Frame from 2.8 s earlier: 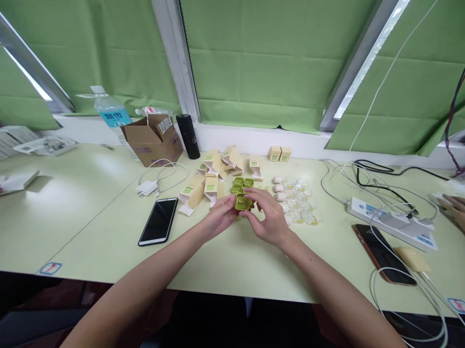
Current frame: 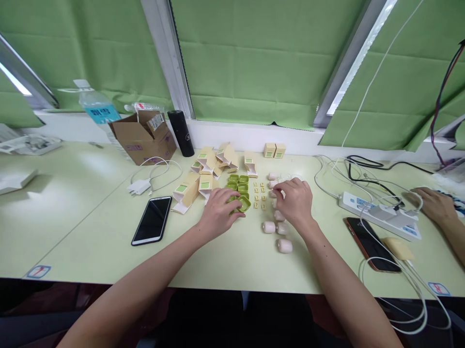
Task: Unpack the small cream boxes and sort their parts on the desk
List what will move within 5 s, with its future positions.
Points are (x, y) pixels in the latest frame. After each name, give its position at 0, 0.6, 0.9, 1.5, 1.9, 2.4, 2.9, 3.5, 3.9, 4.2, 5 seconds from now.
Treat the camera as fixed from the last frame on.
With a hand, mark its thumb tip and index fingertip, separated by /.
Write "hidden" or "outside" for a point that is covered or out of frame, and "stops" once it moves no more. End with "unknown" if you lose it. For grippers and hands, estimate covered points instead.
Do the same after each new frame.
small cream box with green label: (270, 151) (270, 151) (270, 151) (270, 151) (270, 151) (268, 150) (269, 151) (265, 147) (250, 188) (248, 205) (236, 204)
left hand: (245, 214)/(243, 213) (248, 216)/(243, 220) (250, 215)/(244, 214) (209, 178)/(207, 189) (212, 184)/(211, 194) (214, 186)/(213, 195) (216, 187)/(215, 197) (217, 187)/(215, 198) (231, 198)/(233, 181) (241, 217)/(248, 194) (236, 206)/(235, 196)
right hand: (278, 190)/(274, 194) (280, 190)/(275, 194) (279, 191)/(275, 195) (301, 184)/(298, 184) (286, 167)/(283, 162) (267, 158)/(272, 144) (266, 158)/(269, 149) (271, 156)/(270, 144) (256, 192)/(257, 175) (252, 214)/(250, 192) (245, 208)/(249, 184)

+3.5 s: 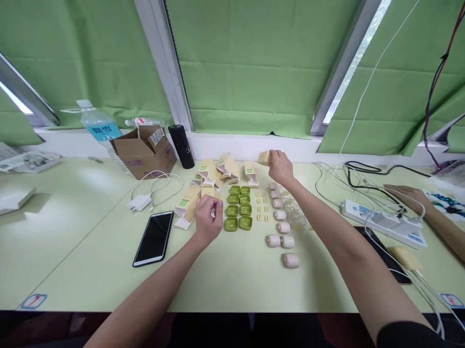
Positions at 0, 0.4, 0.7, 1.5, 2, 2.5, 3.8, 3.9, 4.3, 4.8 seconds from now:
small cream box with green label: (266, 158) (254, 205) (254, 223) (241, 221) (244, 223) (247, 220) (250, 217) (252, 219) (254, 217) (242, 212)
left hand: (220, 201)/(218, 212) (235, 213)/(236, 195) (246, 233)/(252, 208) (240, 220)/(239, 210) (243, 225)/(244, 212) (243, 224)/(244, 208) (233, 221)/(248, 204) (234, 221)/(249, 205) (248, 227)/(264, 220) (229, 215)/(247, 200)
right hand: (272, 166)/(270, 154) (260, 207)/(260, 188) (257, 229)/(254, 207) (250, 223)/(253, 198) (252, 225)/(257, 200) (268, 214)/(267, 199) (271, 225)/(261, 231) (266, 225)/(260, 231) (262, 221)/(260, 227) (273, 206)/(274, 213)

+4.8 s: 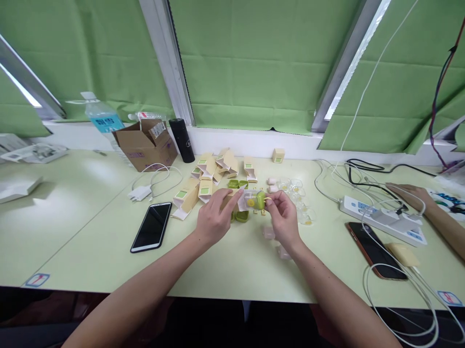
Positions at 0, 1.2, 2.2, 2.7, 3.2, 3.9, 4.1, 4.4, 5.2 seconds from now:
small cream box with green label: (236, 201) (232, 190) (237, 207) (230, 199) (233, 196) (250, 190) (250, 187) (257, 187) (254, 191)
green square lid with gold ring: (260, 201) (254, 236) (249, 253) stops
clear plastic lantern housing: (251, 201) (246, 252) (246, 259) stops
left hand: (225, 206)/(242, 190) (229, 201)/(224, 180) (243, 211)/(235, 196) (235, 205)/(223, 186) (236, 204)/(222, 186) (246, 213)/(238, 186) (248, 206)/(244, 184) (252, 202)/(249, 184) (248, 208)/(243, 194)
right hand: (267, 197)/(268, 204) (257, 228)/(259, 233) (252, 245)/(251, 250) (255, 245)/(253, 251) (251, 239)/(242, 237) (260, 187)/(255, 197) (255, 185)/(253, 192) (260, 192)/(260, 186) (249, 204)/(251, 194)

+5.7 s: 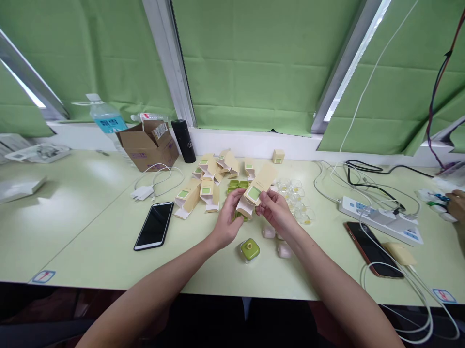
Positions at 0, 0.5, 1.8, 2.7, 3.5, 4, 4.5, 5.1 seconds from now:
small cream box with green label: (258, 189) (258, 189) (254, 193) (249, 192) (254, 164) (270, 166) (264, 165) (264, 165)
left hand: (249, 214)/(246, 192) (249, 211)/(246, 191) (249, 207)/(242, 190) (245, 198)/(243, 206) (231, 190)/(237, 193) stops
right hand: (260, 192)/(258, 196) (261, 191)/(258, 193) (254, 195)/(259, 190) (252, 199)/(252, 202) (269, 179)/(271, 178) (279, 170)/(279, 168) (271, 169)/(273, 168) (250, 245)/(243, 232)

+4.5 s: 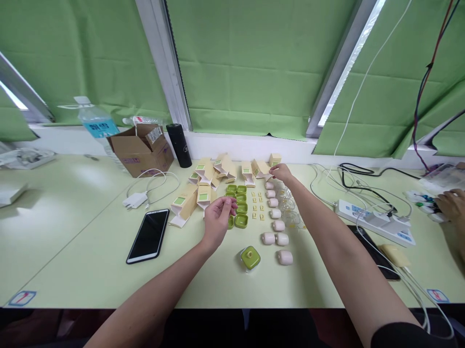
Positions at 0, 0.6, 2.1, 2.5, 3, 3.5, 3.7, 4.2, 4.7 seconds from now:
green square lid with gold ring: (250, 257) (250, 256) (257, 214) (257, 216) (276, 198) (326, 193) (334, 193) (319, 193) (255, 205)
clear plastic lantern housing: (246, 264) (246, 264) (249, 220) (249, 221) (249, 217) (288, 232) (304, 235) (301, 235) hidden
small white candle-shaped light: hidden hidden hidden hidden (271, 202) (316, 194) (323, 195) (311, 194) hidden
left hand: (233, 198)/(236, 203) (231, 197)/(233, 201) (258, 225)/(255, 203) (257, 229)/(257, 205) (256, 226)/(255, 205) (293, 242)/(288, 241) (307, 244)/(300, 244) (303, 239)/(298, 237) (258, 213)/(260, 193)
right hand: (268, 173)/(270, 172) (251, 253)/(243, 240) (263, 208)/(261, 203) (260, 215)/(260, 215) (284, 195)/(285, 195) (336, 192)/(336, 192) (345, 193)/(344, 195) (329, 191)/(330, 193) (253, 196)/(259, 198)

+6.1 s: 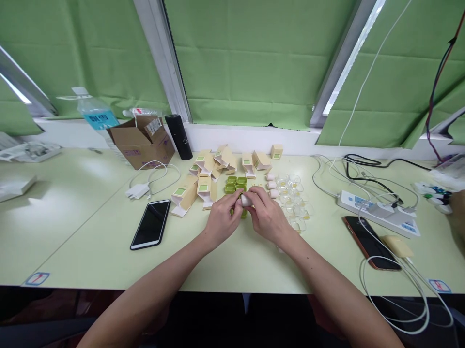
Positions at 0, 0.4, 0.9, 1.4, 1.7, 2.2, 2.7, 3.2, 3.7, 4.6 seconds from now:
green square lid with gold ring: (240, 200) (239, 199) (239, 199) (239, 199) (236, 198) (240, 197) (243, 198) (233, 191) (237, 195) (238, 197)
small white candle-shaped light: (246, 200) (245, 199) (243, 200) (245, 199) (244, 199) (249, 197) (261, 187) (275, 192) (266, 243) (267, 243)
left hand: (239, 200)/(247, 191) (237, 199)/(245, 193) (236, 201)/(245, 200) (240, 198)/(246, 193) (238, 198)/(246, 196) (245, 203)/(245, 190) (245, 203)/(242, 193) (238, 197)/(230, 184) (242, 201)/(236, 189) (243, 202)/(236, 190)
right hand: (250, 204)/(240, 194) (248, 204)/(241, 192) (247, 205)/(238, 194) (249, 205)/(241, 191) (247, 205)/(240, 193) (250, 202)/(245, 191) (258, 192)/(259, 184) (271, 199)/(278, 184) (269, 245)/(264, 237) (272, 248)/(267, 231)

